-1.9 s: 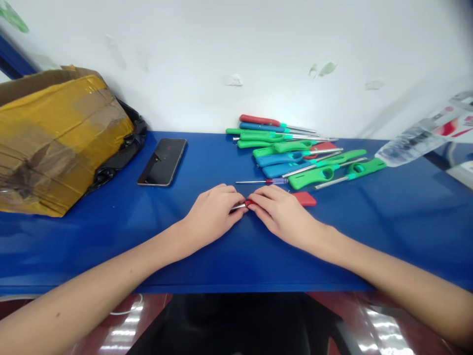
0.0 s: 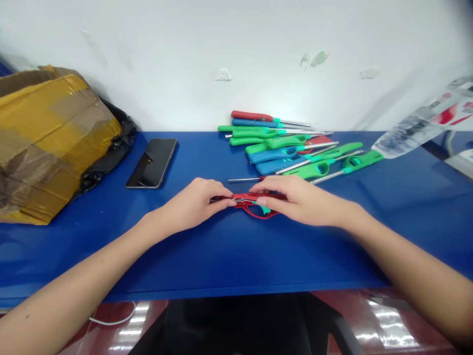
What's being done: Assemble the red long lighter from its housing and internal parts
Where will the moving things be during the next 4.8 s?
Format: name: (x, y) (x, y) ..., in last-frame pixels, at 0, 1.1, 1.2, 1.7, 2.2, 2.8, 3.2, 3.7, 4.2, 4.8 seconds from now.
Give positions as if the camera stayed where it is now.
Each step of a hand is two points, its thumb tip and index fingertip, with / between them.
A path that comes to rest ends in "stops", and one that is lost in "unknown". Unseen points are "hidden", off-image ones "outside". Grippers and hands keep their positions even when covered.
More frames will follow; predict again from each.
left hand: (236, 203)/(238, 204) (238, 202)/(240, 203) (238, 203)/(240, 203) (236, 200)/(239, 205) (237, 201)/(240, 203) (229, 212)/(234, 203) (227, 202)/(233, 203) (229, 201)/(235, 203) (227, 202)/(233, 201) (233, 204)/(240, 200)

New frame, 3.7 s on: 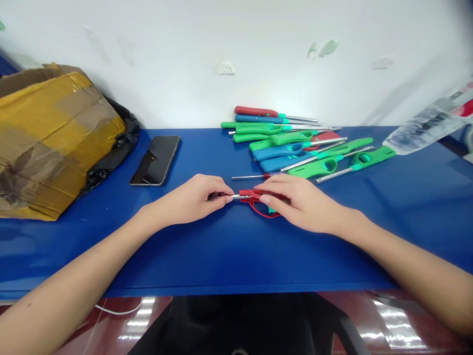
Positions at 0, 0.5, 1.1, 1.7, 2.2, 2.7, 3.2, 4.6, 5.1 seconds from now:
red long lighter: (250, 197) (250, 196) (251, 196) (253, 196) (252, 196) (252, 197) (251, 198) (252, 203) (257, 207)
left hand: (232, 199)/(238, 201) (231, 200)/(236, 199) (237, 202)/(244, 198) (242, 204)/(250, 200) (243, 205)/(249, 205) (244, 205)/(247, 206) (244, 204)/(247, 205) (245, 203)/(252, 199) (250, 213)/(257, 199)
right hand: (263, 199)/(251, 194) (262, 199)/(251, 194) (264, 195)/(254, 194) (261, 194)/(253, 185) (260, 196)/(252, 188) (259, 196)/(252, 189) (259, 204)/(253, 187) (264, 219)/(259, 198) (284, 217)/(269, 199)

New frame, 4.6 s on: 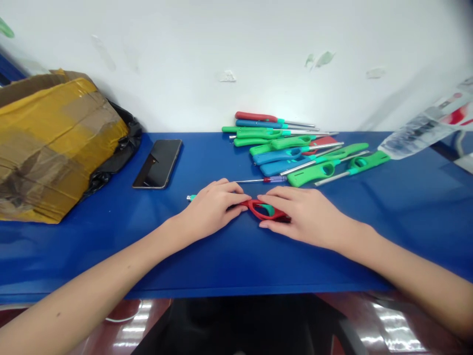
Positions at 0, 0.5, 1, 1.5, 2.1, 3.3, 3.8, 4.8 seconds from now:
red long lighter: (253, 206) (258, 210) (238, 197) (239, 187) (242, 187) stops
left hand: (246, 206)/(253, 202) (251, 216)/(258, 202) (234, 207)/(238, 192) (236, 199)/(237, 180) (238, 199)/(240, 175) (237, 181)/(241, 180) (244, 199)/(241, 180) (244, 200)/(242, 180)
right hand: (265, 221)/(259, 201) (284, 219)/(270, 202) (251, 204)/(242, 192) (258, 193)/(248, 179) (261, 180)/(250, 183) (265, 186)/(260, 183) (268, 188)/(261, 186) (270, 189)/(267, 189)

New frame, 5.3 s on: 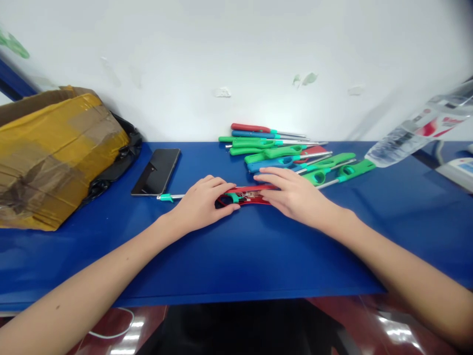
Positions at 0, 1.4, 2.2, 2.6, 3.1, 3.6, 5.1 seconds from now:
left hand: (238, 206)/(237, 186) (232, 198)/(239, 187) (234, 210)/(241, 194) (234, 213)/(237, 193) (234, 216)/(238, 197) (218, 205)/(230, 199) (226, 209)/(225, 200)
right hand: (265, 196)/(261, 196) (272, 198)/(264, 192) (264, 208)/(256, 198) stops

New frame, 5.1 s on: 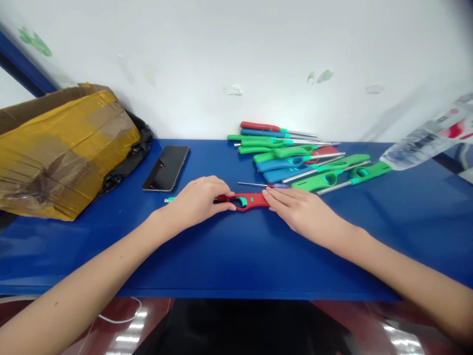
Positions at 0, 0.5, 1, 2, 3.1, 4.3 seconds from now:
red long lighter: (247, 201) (247, 202) (249, 206) (247, 211) (246, 210) (245, 204)
left hand: (234, 207)/(233, 198) (244, 211)/(244, 201) (251, 217)/(238, 211) (234, 215)/(242, 221) (241, 217)/(242, 212) (240, 211)/(236, 202)
right hand: (275, 206)/(262, 197) (274, 205)/(263, 197) (276, 206)/(270, 208) (270, 213)/(261, 206) (269, 213)/(262, 205) (274, 206)/(264, 199)

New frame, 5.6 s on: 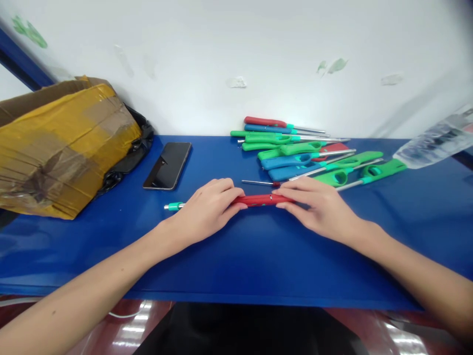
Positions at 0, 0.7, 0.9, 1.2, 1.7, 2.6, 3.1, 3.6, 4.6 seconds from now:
red long lighter: (252, 200) (255, 205) stops
left hand: (244, 204)/(244, 199) (254, 212)/(252, 206) (257, 214)/(253, 205) (257, 212)/(251, 209) (260, 216)/(251, 211) (255, 214)/(245, 210) (257, 211)/(248, 206) (259, 212)/(248, 209) (252, 212)/(253, 212)
right hand: (281, 202)/(272, 195) (271, 211)/(265, 201) (271, 209)/(266, 203) (269, 212)/(263, 203) (278, 211)/(266, 208) (269, 212)/(263, 202) (272, 206)/(260, 202) (269, 210)/(257, 208) (263, 213)/(258, 207)

